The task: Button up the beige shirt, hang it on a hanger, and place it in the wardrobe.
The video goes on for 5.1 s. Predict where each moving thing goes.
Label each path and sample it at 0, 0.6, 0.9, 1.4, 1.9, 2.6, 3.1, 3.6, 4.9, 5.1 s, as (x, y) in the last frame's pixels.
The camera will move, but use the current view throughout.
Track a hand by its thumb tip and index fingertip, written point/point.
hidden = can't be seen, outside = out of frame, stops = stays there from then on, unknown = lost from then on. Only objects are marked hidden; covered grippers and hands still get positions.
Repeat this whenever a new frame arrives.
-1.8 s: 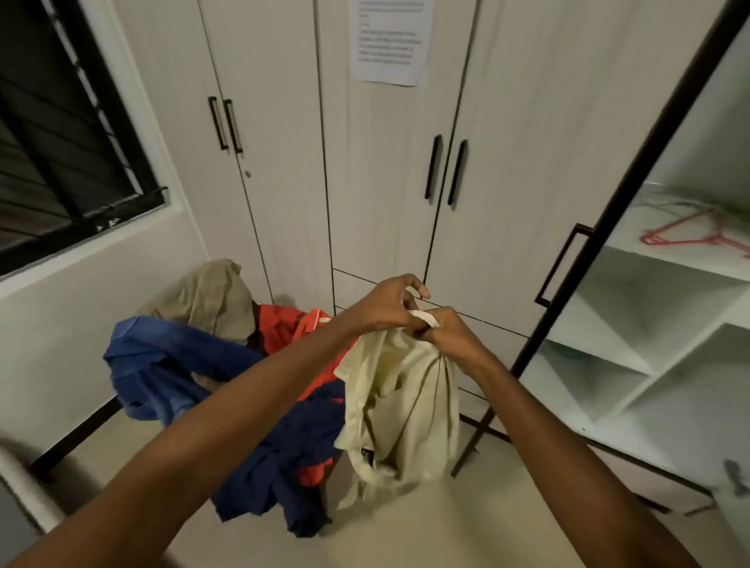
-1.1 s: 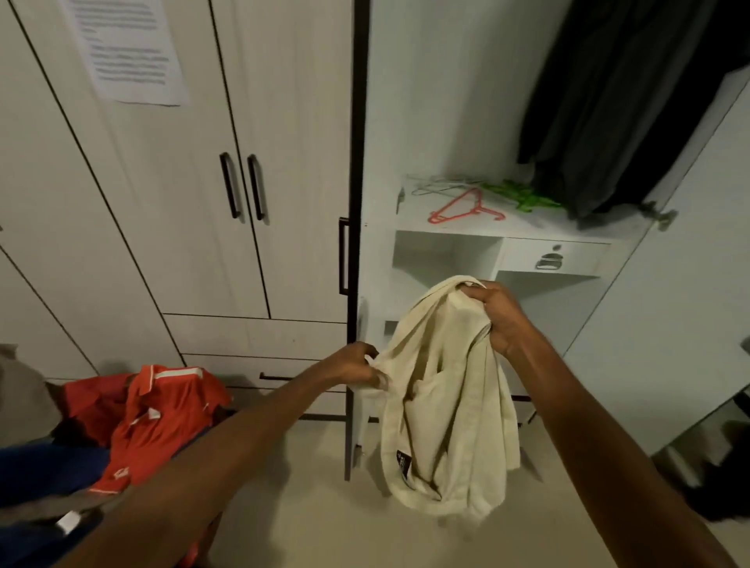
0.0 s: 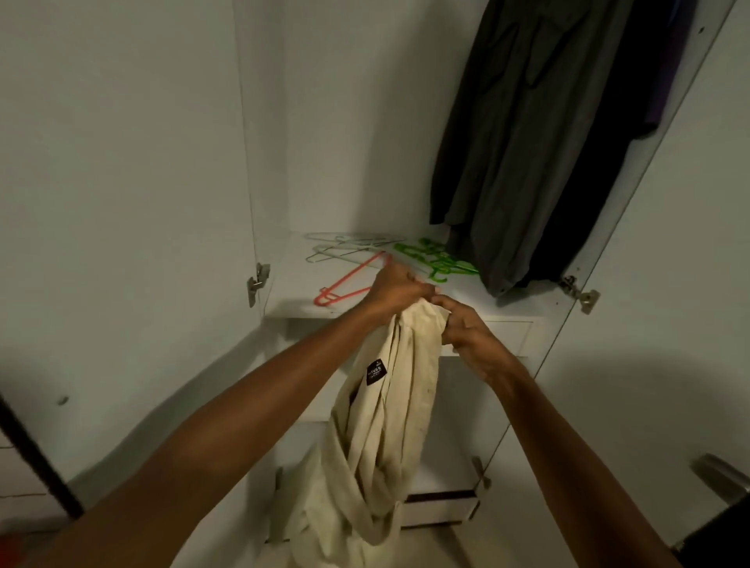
beige button-up shirt: (375, 433) (383, 364) (421, 359) (465, 374) (409, 332) (369, 312) (371, 311) (376, 316) stops
left hand: (440, 294)/(422, 297) (398, 314)/(387, 299) (382, 337)/(371, 318) (411, 322)/(396, 325) (356, 202)/(343, 215) (344, 241)/(324, 234) (387, 296)/(380, 296) (377, 300)/(375, 298) (384, 284)/(385, 280) (384, 285)/(383, 283)
right hand: (432, 342)/(422, 308) (417, 272)/(409, 267) (427, 256)/(423, 253) (494, 233)/(485, 243) (473, 217)/(481, 215) (391, 245)/(395, 234) (379, 287)/(394, 287) (391, 286)/(399, 293) (390, 287)/(397, 276) (390, 290)/(397, 278)

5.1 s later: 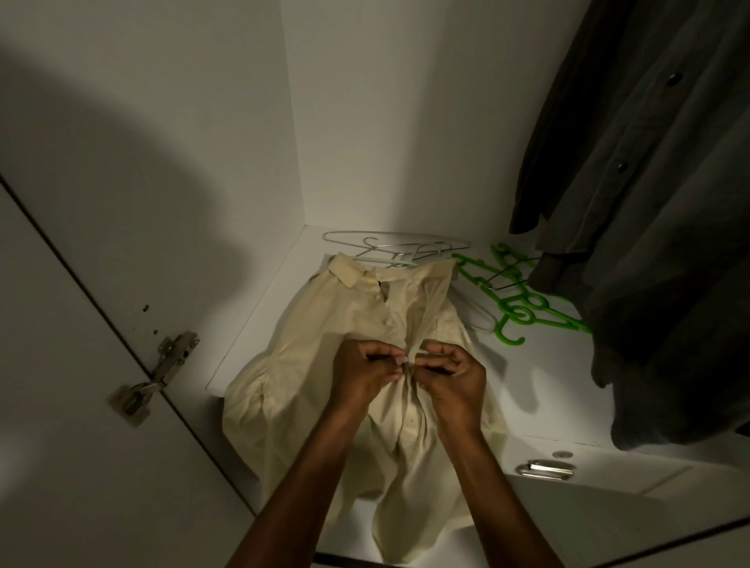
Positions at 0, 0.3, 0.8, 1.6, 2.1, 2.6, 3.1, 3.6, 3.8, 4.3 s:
left hand: (402, 361)/(402, 357) (400, 360)/(401, 361) (400, 367)/(391, 357) (384, 341)/(389, 331) (392, 335)/(397, 335) (401, 333)/(404, 327) (403, 332)/(405, 327) (404, 330)/(402, 325) (402, 333)/(399, 325) (401, 335)/(398, 330)
right hand: (411, 372)/(427, 350) (410, 373)/(420, 357) (401, 372)/(417, 356) (399, 335)/(414, 341) (414, 334)/(419, 342) (416, 335)/(417, 339) (417, 336)/(415, 344) (409, 336)/(409, 329) (413, 334)/(408, 330) (411, 336)/(408, 336)

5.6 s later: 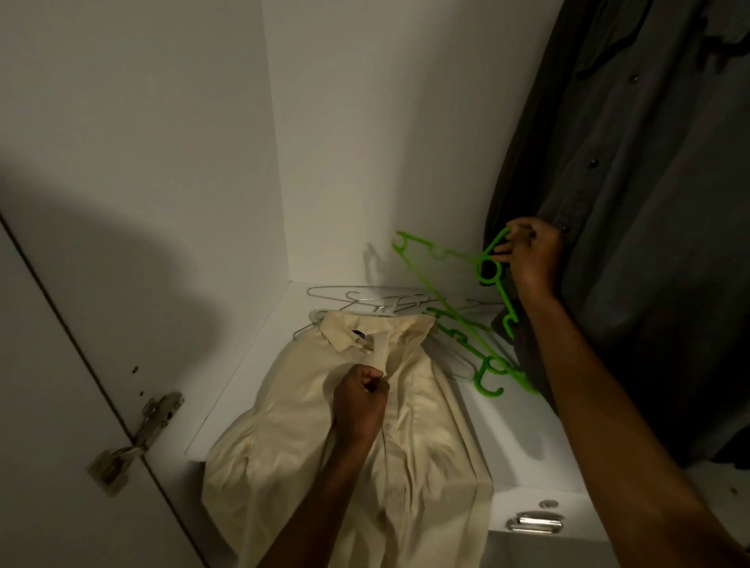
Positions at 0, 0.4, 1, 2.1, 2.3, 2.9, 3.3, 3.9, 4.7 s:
beige button-up shirt: (381, 457) (374, 444) (373, 418) (364, 364) (367, 358) (357, 359) (357, 361) (372, 413) (371, 456)
green plastic hanger: (475, 275) (437, 244) (402, 242) (406, 260) (411, 262) (423, 272) (418, 286) (366, 308) (369, 328)
left hand: (385, 381)/(382, 377) (374, 372)/(370, 366) (346, 322)/(330, 319) (310, 217)/(322, 221) (314, 204)/(310, 208) (292, 215)/(309, 214) (303, 200)/(316, 191) (355, 285)/(331, 281) (388, 403)/(357, 417)
right hand: (519, 233)/(509, 230) (499, 228)/(498, 220) (452, 245)/(456, 235) (453, 216)/(448, 213) (451, 209)/(442, 211) (446, 230)/(438, 235) (420, 249)/(415, 256) (367, 270)/(361, 276) (393, 338)/(400, 327)

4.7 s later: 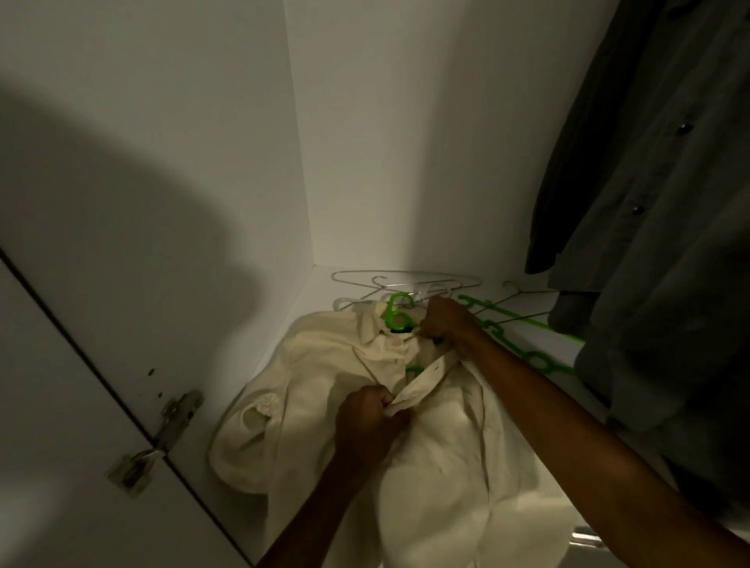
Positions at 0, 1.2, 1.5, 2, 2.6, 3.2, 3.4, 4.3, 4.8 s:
beige button-up shirt: (398, 457) (397, 461) (395, 457) (395, 452) (392, 457) (392, 451) (393, 449) (395, 445) (392, 441)
left hand: (417, 403)/(385, 418) (409, 368)/(408, 363) (406, 365)/(407, 358) (400, 371)/(401, 363) (400, 371)/(397, 367) (390, 355)/(393, 350) (400, 345)/(393, 343) (418, 339)/(398, 339) (404, 347)/(402, 343)
right hand: (423, 330)/(430, 318) (426, 378)/(439, 376) (412, 374)/(418, 366) (416, 376)/(415, 363) (404, 374)/(415, 366) (422, 355)/(420, 358) (432, 340)/(427, 353) (415, 358)/(420, 360) (412, 352)/(414, 354)

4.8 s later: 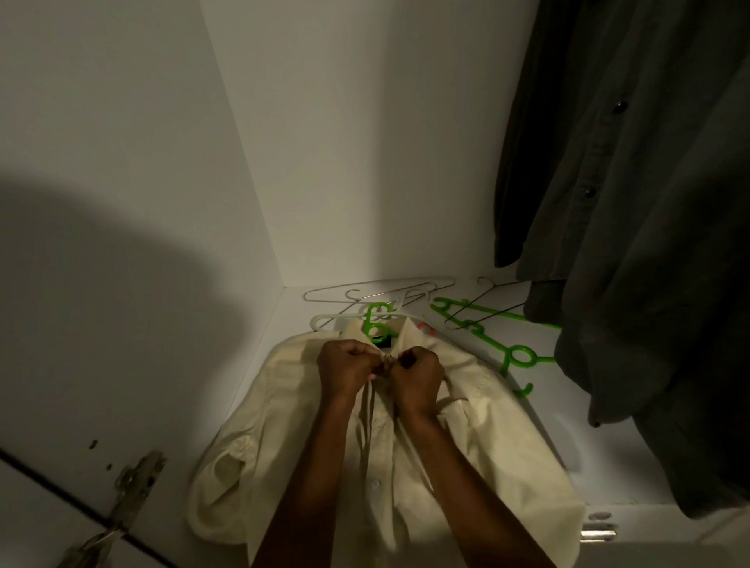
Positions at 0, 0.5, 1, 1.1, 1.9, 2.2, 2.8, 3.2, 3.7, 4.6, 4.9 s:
beige button-up shirt: (382, 463) (383, 465) (381, 468) (381, 468) (380, 474) (383, 469) (381, 462) (386, 454) (388, 449) outside outside
green plastic hanger: (377, 329) (377, 329) (377, 329) (377, 329) (377, 329) (377, 329) (376, 324) (370, 287) (357, 248) (488, 283) (472, 283)
left hand: (382, 361)/(379, 357) (377, 364)/(376, 357) (379, 360)/(374, 354) (379, 359)/(375, 355) (373, 365)/(363, 354) (357, 337)/(351, 332) (372, 322)/(359, 303) (372, 275)/(339, 286) (365, 234)/(332, 235) (622, 281)/(476, 237) (626, 319)/(430, 295)
right hand: (390, 364)/(394, 367) (385, 366)/(384, 363) (384, 363)/(382, 363) (383, 365)/(383, 364) (378, 365)/(378, 361) (430, 344)/(432, 341) (423, 357)/(432, 345) (435, 336)/(453, 336) (458, 305)/(480, 299) (643, 395)/(623, 393) outside

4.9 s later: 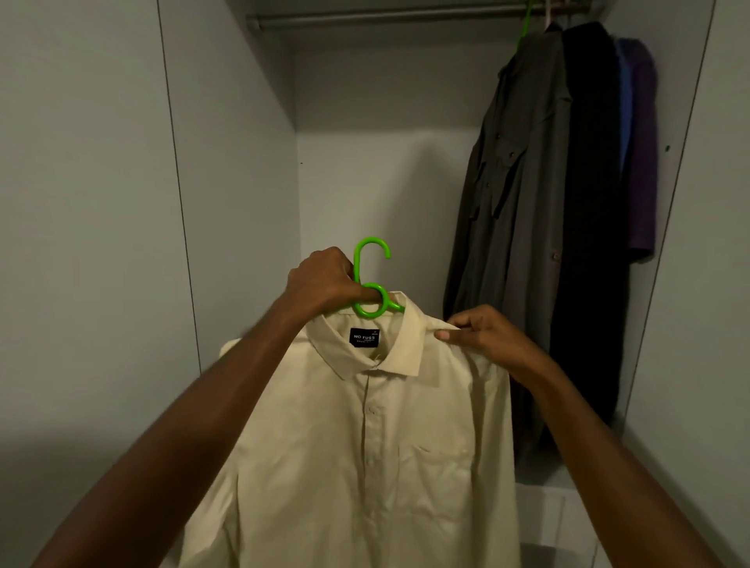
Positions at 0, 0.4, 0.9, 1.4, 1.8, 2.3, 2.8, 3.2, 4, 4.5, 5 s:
beige button-up shirt: (373, 457) (373, 437) (350, 388) (368, 349) (403, 293) (457, 221) (490, 186) (501, 170) (512, 198) (491, 234) (484, 230)
green plastic hanger: (371, 302) (377, 275) (337, 204) (349, 153) (376, 111) (421, 81) (444, 77) (448, 67) (461, 69) (444, 96) (444, 96)
left hand: (382, 297)/(353, 293) (327, 318)/(327, 318) (282, 240)/(270, 263) (282, 252)/(285, 243) (312, 202)/(319, 198) (379, 163)/(374, 169) (429, 150)/(426, 159) (445, 128)/(445, 138) (469, 144)/(457, 144) (456, 180)/(451, 191) (446, 295)/(434, 290)
right hand: (438, 332)/(441, 342) (458, 301)/(458, 314) (479, 260)/(474, 269) (524, 190)/(515, 202) (555, 129)/(548, 138) (537, 47)/(540, 60) (528, 21)/(540, 41) (527, 0)/(543, 14) (532, 54)/(548, 53) (511, 157)/(545, 124) (488, 266)/(528, 246)

